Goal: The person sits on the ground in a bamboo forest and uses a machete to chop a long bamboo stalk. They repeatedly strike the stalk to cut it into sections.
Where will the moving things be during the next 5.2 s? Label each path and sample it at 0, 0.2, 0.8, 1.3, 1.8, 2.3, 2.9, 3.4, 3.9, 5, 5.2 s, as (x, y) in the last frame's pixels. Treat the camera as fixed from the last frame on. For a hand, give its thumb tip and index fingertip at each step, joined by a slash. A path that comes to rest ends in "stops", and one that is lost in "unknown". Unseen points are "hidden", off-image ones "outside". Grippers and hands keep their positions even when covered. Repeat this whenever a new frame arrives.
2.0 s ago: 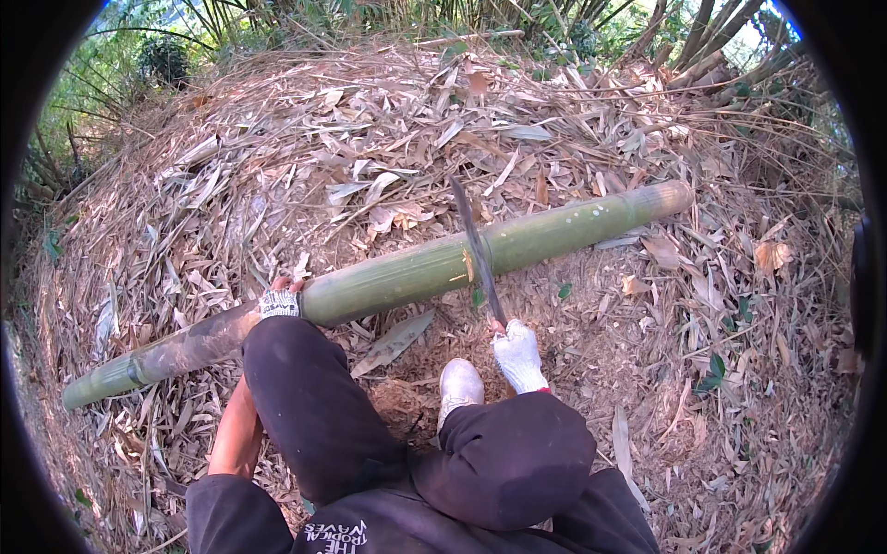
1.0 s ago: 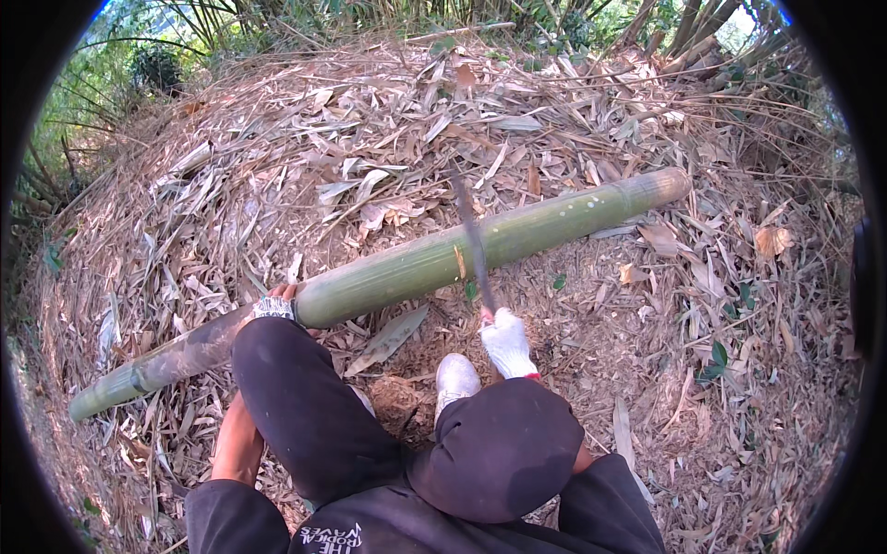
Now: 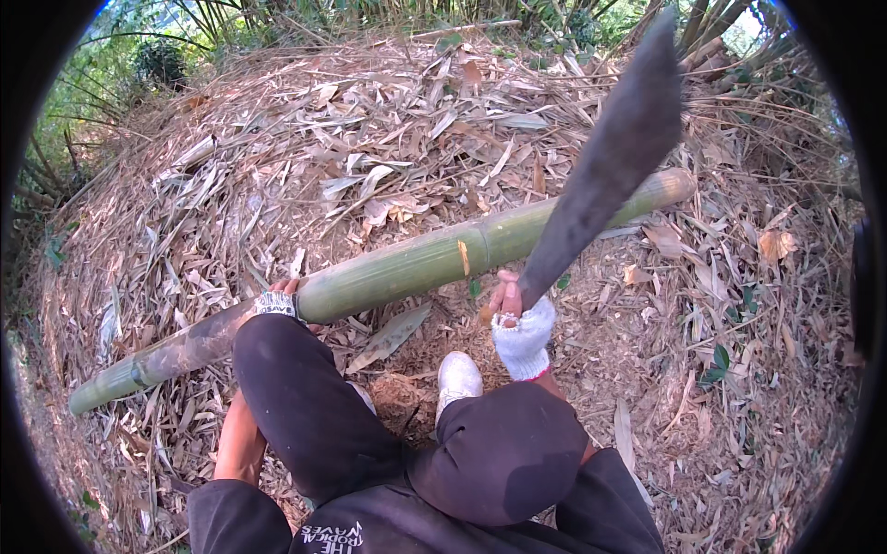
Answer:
machete: (582, 208) (482, 268) (468, 256) (478, 250) (478, 254) (480, 254) (485, 226) (476, 234) (478, 236) (510, 230) (559, 203)
long green bamboo stalk: (371, 280) (380, 276) (367, 281) (374, 279) (374, 279) (378, 269) (372, 273) (368, 272) (370, 271) (389, 271) (371, 270)
left hand: (315, 330)/(295, 279) (325, 327)/(305, 275) (317, 331)/(293, 279) (321, 325)/(302, 273) (319, 326)/(301, 276) (318, 315)/(305, 271) (313, 320)/(298, 273) (309, 319)/(294, 274) (311, 320)/(296, 274) (334, 316)/(320, 269) (312, 316)/(298, 273)
right hand: (504, 285)/(497, 278) (491, 326)/(499, 330) (482, 312)/(488, 312) (487, 313)/(495, 321) (485, 316)/(496, 330) (487, 310)/(495, 322) (488, 295)/(499, 311) (487, 298)/(498, 314) (488, 296)/(495, 313) (510, 301)/(517, 314) (506, 285)/(504, 296)

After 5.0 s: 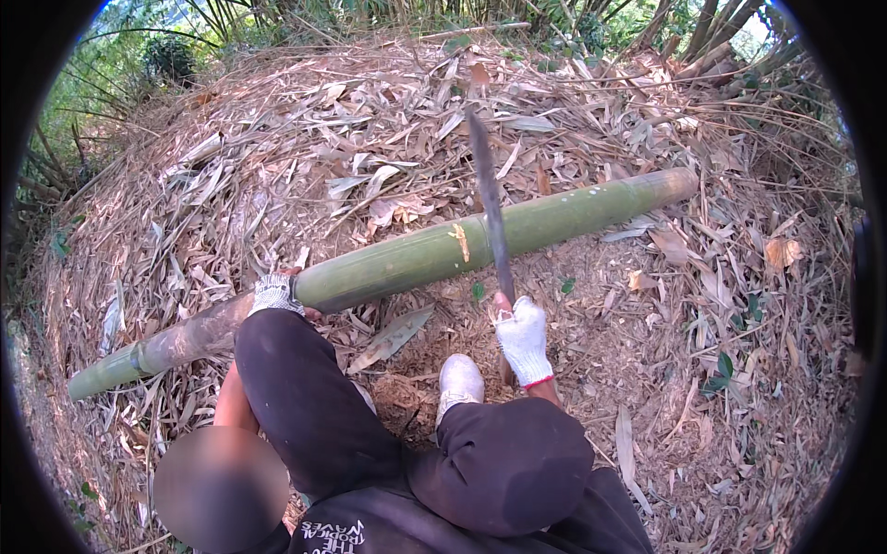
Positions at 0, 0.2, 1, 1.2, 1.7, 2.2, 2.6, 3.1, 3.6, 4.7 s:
machete: (493, 224) (544, 195) (463, 250) (548, 177) (518, 180) (507, 190) (456, 247) (459, 253) (463, 258) (460, 250)
long green bamboo stalk: (371, 271) (353, 271) (354, 272) (353, 272) (351, 273) (370, 271) (353, 273) (359, 271) (362, 269) (357, 277)
left hand: (317, 320)/(302, 273) (295, 321)/(279, 278) (300, 322)/(281, 275) (295, 325)/(277, 278) (296, 324)/(280, 282) (311, 318)/(296, 274) (300, 329)/(283, 281) (303, 320)/(288, 274) (307, 319)/(291, 273) (307, 327)/(285, 282)
right hand: (497, 298)/(504, 311) (491, 282)/(490, 294) (478, 304)/(484, 316) (491, 275)/(483, 284) (482, 280)/(480, 294) (493, 284)/(493, 303) (469, 308)/(479, 317) (473, 312)/(482, 319) (472, 313)/(481, 324) (478, 308)/(488, 319)

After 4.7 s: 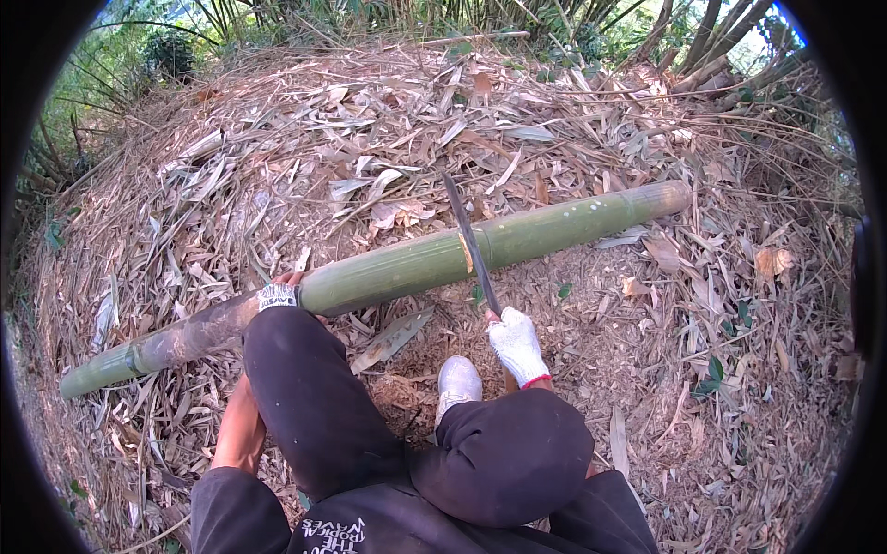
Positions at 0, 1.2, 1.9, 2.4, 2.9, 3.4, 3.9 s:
machete: (475, 258) (591, 205) (483, 272) (477, 273) (480, 272) (534, 235) (608, 222)
left hand: (319, 323)/(300, 276) (304, 314)/(296, 279) (324, 327)/(302, 270) unknown
right hand: (489, 314)/(498, 325) (508, 282)/(500, 281) (486, 320)/(493, 332) (485, 333)/(492, 331) (485, 326)/(493, 328) (498, 301)/(503, 307) (526, 282)/(512, 277)

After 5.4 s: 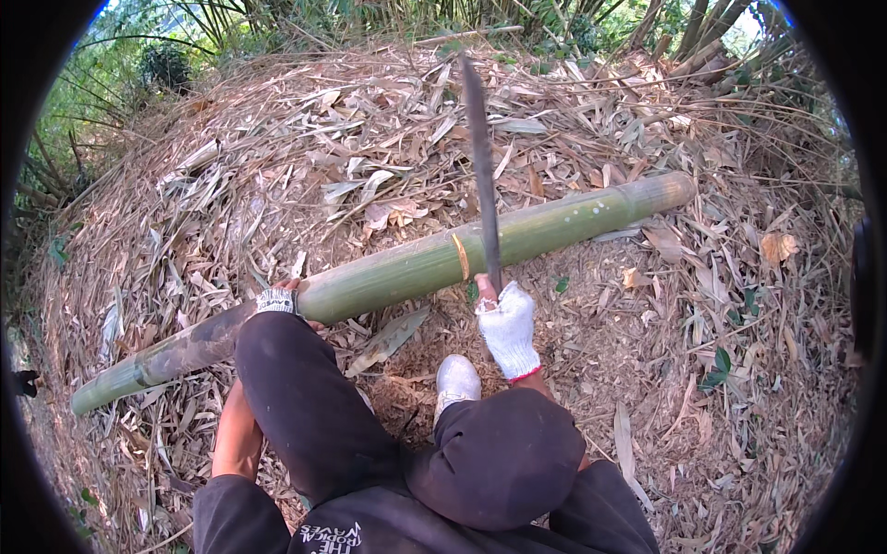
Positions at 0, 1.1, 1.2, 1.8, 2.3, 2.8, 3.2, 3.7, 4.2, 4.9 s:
machete: (486, 198) (549, 173) (573, 183) (571, 178) (492, 256) (483, 265) (480, 266) (574, 341) (570, 359) (570, 359)
long green bamboo stalk: (374, 281) (369, 285) (366, 285) (369, 287) (354, 282) (345, 288) (364, 299) (386, 292) (392, 293) (381, 274)
left hand: (321, 333)/(296, 280) (318, 336)/(293, 282) (317, 337)/(292, 283) (320, 339)/(297, 287) (336, 283)/(314, 270) (344, 263)/(334, 266) (340, 277)/(340, 274) (322, 280)/(325, 279) (328, 278)/(327, 277) (315, 260)/(304, 274)
right hand: (478, 286)/(486, 293) (493, 271)/(488, 278) (497, 265)/(486, 272) (494, 268)/(488, 270) (501, 308)/(507, 315) (485, 315)/(494, 321) (488, 323)/(506, 335) (549, 390)/(553, 402) (469, 328)/(470, 322) (413, 286)/(409, 277)

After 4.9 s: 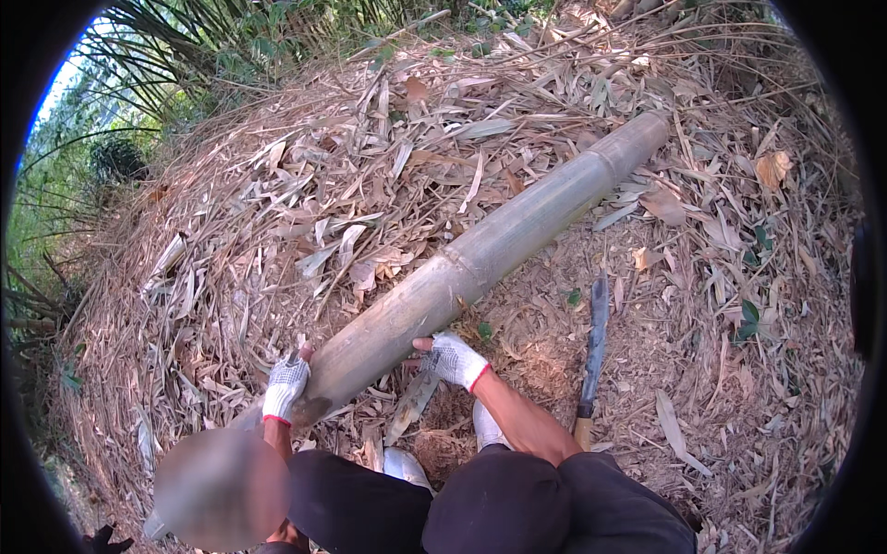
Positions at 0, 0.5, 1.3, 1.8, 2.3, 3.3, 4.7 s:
machete: (593, 367) (591, 352) (591, 324) (453, 275) (454, 281) (491, 202) (439, 278)
long green bamboo stalk: (381, 337) (361, 317) (366, 329) (367, 322) stops
left hand: (310, 345)/(305, 357) (305, 330)/(296, 339) (370, 365)/(331, 322) (364, 366)/(324, 319) stops
right hand: (417, 342)/(410, 330) (585, 399)/(594, 379) (574, 402)/(580, 391) (493, 324)/(500, 325) (487, 316)/(499, 319) (479, 302)/(479, 303) (473, 325)/(484, 325)

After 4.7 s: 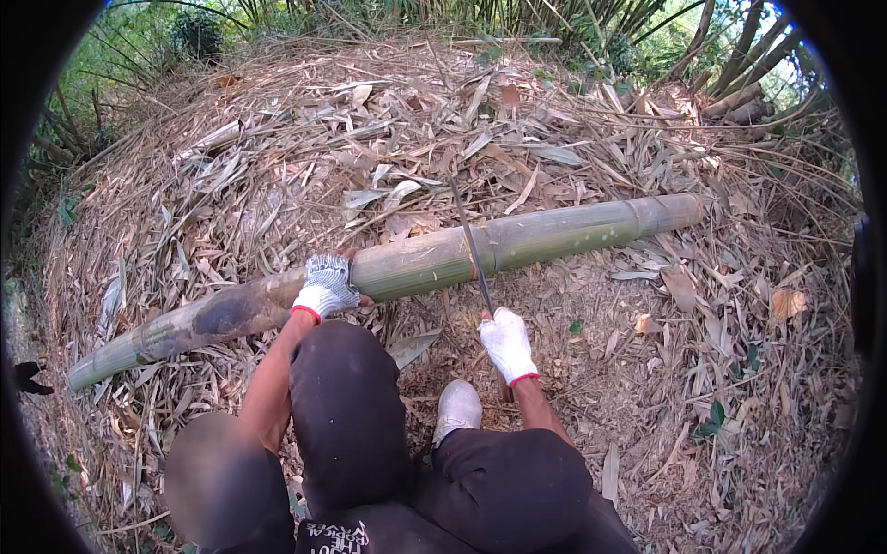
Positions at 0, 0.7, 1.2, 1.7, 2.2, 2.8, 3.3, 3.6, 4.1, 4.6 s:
machete: (475, 260) (492, 225) (481, 252) (485, 262) (482, 263) (490, 258) (596, 206) (475, 261) (492, 224) (485, 272)
right hand: (484, 316)/(491, 321) (497, 290)/(502, 301) (486, 307)/(486, 321) (488, 309)/(494, 320) (486, 315)/(490, 326) (491, 307)/(501, 320) (519, 270)/(505, 274) (477, 312)/(480, 329) (501, 298)/(510, 308) (496, 326)/(504, 335)

